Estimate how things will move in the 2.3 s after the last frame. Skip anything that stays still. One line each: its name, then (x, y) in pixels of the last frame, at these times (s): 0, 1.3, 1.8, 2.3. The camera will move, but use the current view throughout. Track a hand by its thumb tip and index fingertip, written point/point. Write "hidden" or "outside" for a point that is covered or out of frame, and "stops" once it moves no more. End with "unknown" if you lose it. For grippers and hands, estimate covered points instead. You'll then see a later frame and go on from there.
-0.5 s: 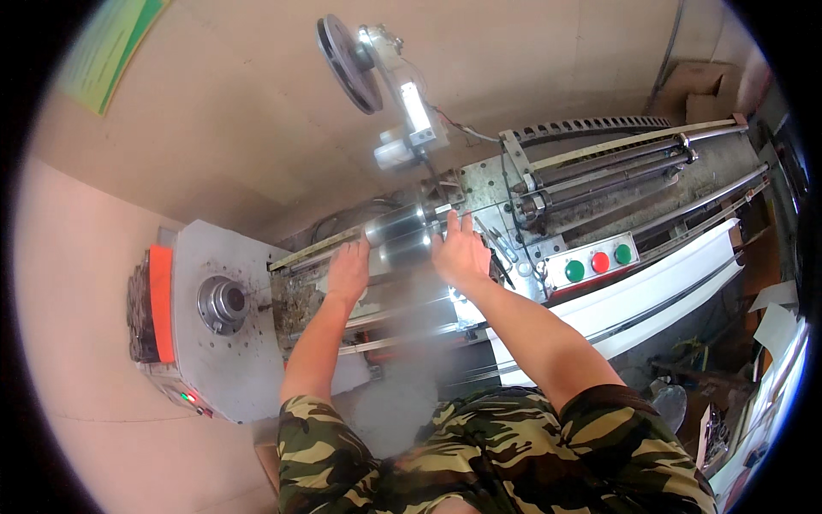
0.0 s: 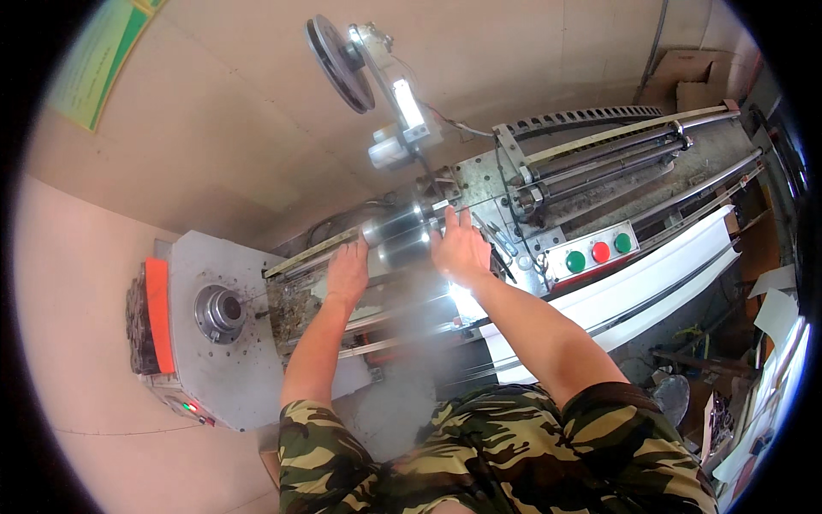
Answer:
left hand: (362, 258)/(360, 235) (372, 256)/(371, 229) (376, 255)/(375, 226) (381, 253)/(379, 225)

